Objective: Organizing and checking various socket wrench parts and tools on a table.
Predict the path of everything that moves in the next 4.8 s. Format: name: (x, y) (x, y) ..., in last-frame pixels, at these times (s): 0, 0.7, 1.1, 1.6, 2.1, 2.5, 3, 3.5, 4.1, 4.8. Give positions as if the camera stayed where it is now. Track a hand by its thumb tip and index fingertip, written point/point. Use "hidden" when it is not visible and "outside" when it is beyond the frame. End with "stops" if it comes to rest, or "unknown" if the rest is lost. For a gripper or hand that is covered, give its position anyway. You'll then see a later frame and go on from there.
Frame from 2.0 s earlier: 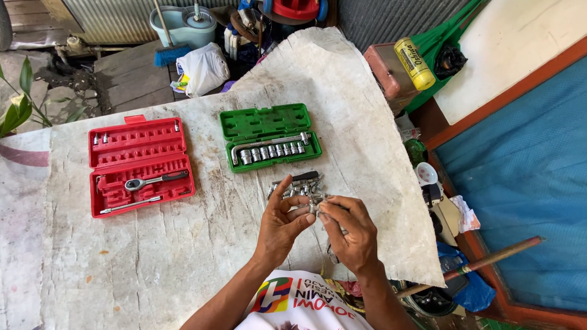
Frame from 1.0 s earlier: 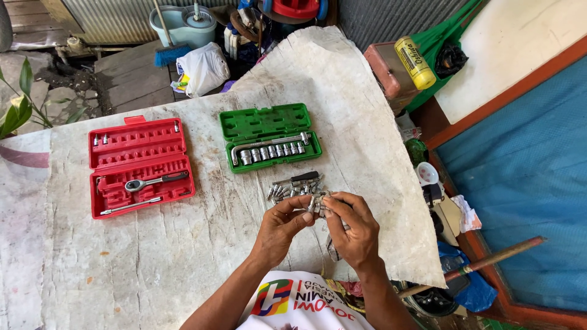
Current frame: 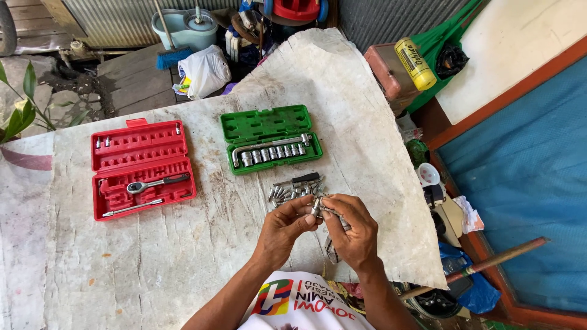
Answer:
left hand: (310, 218)/(313, 198) (306, 214)/(315, 202) (307, 217)/(315, 204) (309, 217)/(318, 205) (306, 215)/(313, 204) (306, 216)/(311, 203) (304, 216)/(308, 200) (303, 213)/(308, 200) (300, 210)/(303, 201) (309, 219)/(302, 193)
right hand: (327, 211)/(327, 201) (327, 215)/(325, 205) (325, 217)/(324, 205) (326, 215)/(325, 204) (322, 222)/(318, 210) (321, 220)/(318, 207) (324, 216)/(324, 204) (322, 216)/(320, 204) (322, 219)/(319, 207) (318, 222)/(314, 211)

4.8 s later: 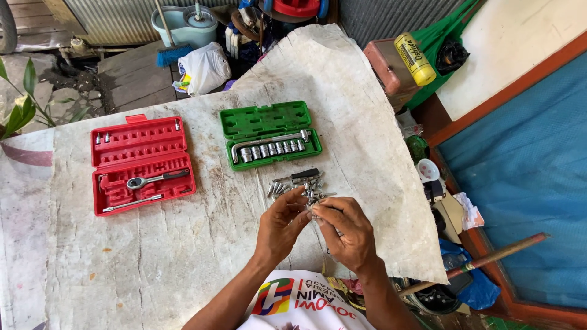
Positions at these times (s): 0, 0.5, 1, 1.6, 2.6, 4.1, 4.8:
long chrome socket piece: (310, 210) (311, 203) (310, 205) (296, 197) (303, 201) (310, 207) (312, 202)
left hand: (311, 216)/(303, 190) (310, 215)/(301, 185) (307, 213)/(294, 181) (298, 203)/(295, 184) (301, 208)/(298, 186) (304, 210)/(307, 200) (307, 206)/(309, 194)

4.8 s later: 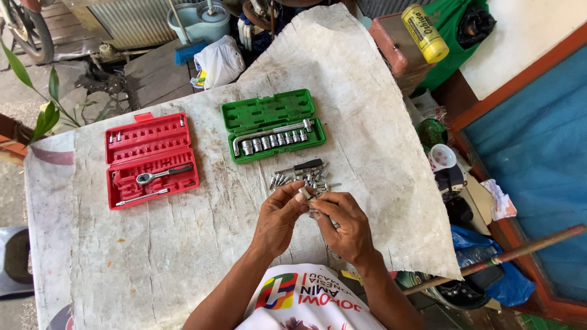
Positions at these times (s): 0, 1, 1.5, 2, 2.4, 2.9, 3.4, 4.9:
long chrome socket piece: (305, 193) (318, 203) (315, 202) (315, 201) (315, 203) (311, 201) (307, 198) (301, 199)
left hand: (299, 197)/(302, 185) (311, 208)/(314, 200) (311, 209)/(316, 202) (308, 205)/(316, 196) (315, 211)/(321, 198) (303, 202)/(313, 194) (303, 206)/(310, 197) (295, 202)/(296, 195)
right hand: (318, 214)/(314, 201) (331, 202)/(333, 191) (323, 208)/(323, 197) (322, 209)/(320, 198) (324, 206)/(322, 195) (324, 204)/(323, 192) (316, 212)/(313, 199) (320, 205)/(321, 193)

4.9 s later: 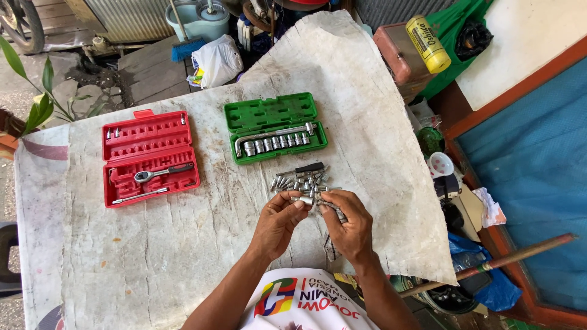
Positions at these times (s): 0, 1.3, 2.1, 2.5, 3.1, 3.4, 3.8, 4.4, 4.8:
long chrome socket piece: (305, 200) (284, 200) (289, 198) (281, 198) (252, 191) (229, 186) (186, 187) (129, 163) (120, 158)
striped cleaning rag: (337, 217) (318, 214) (321, 210) (319, 209) (300, 198) (306, 186) stops
left hand: (299, 203)/(299, 196) (283, 200)/(285, 198) (293, 203)/(293, 195) (285, 201)/(279, 190) (255, 198)/(257, 190) (239, 196)/(237, 190) (197, 199)/(194, 191) (142, 182)/(132, 169) (133, 180)/(123, 163)
right hand: (324, 207)/(326, 194) (299, 206)/(297, 195) (302, 202)/(301, 191) (304, 202)/(303, 190) (280, 197)/(279, 183) (246, 195)/(243, 189) (206, 197)/(206, 190) (155, 177)/(152, 173) (146, 173)/(146, 171)

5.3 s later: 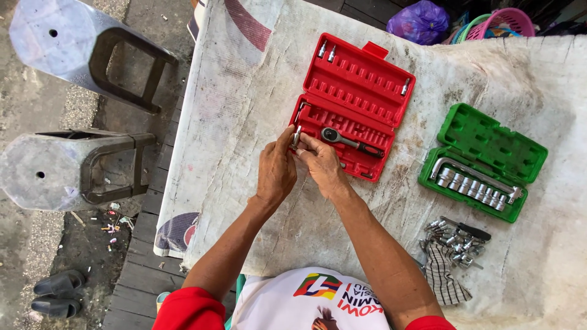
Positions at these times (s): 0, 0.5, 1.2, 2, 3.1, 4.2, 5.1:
long chrome socket piece: (297, 137) (294, 137) (291, 134) hidden (274, 147) stops
striped cleaning rag: (443, 276) (443, 276) (443, 276) (443, 276) (443, 276) (426, 285) (471, 307)
left hand: (287, 153)/(290, 127) (285, 153)/(287, 123) (283, 157)/(284, 127) (289, 140)/(286, 115) (318, 180)/(321, 162) (403, 259)/(406, 243) (442, 262)/(456, 252)
right hand: (300, 151)/(299, 136) (297, 149)/(298, 135) (292, 149)/(288, 135) (300, 151)/(296, 137) (332, 180)/(333, 160) (404, 280)/(433, 266) (480, 309)/(496, 297)

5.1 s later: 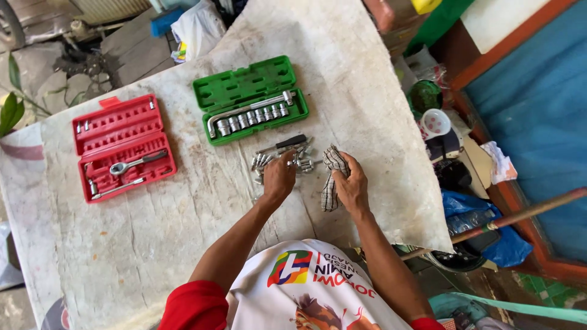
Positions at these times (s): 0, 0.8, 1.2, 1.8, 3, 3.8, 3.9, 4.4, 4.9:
striped cleaning rag: (334, 176) (341, 181) (339, 183) (296, 185) (279, 186) (295, 190) (290, 195) (285, 195) (279, 194)
short chrome socket: hidden hidden (317, 155) (294, 161) (258, 168) (277, 172) (277, 171) (278, 175) (271, 176)
left hand: (294, 165)/(294, 150) (307, 156)/(302, 135) (312, 161)/(314, 149) (288, 167)/(296, 157) (255, 175)/(254, 146) (269, 176)/(265, 150) (271, 178)/(267, 149) (278, 184)/(265, 148) (272, 185)/(257, 152)
right hand: (336, 170)/(342, 153) (344, 175)/(348, 156) (342, 174)/(340, 155) (300, 176)/(301, 159) (291, 169)/(289, 153) (297, 178)/(295, 161) (291, 184)/(289, 169) (285, 186)/(280, 171) (283, 182)/(276, 166)

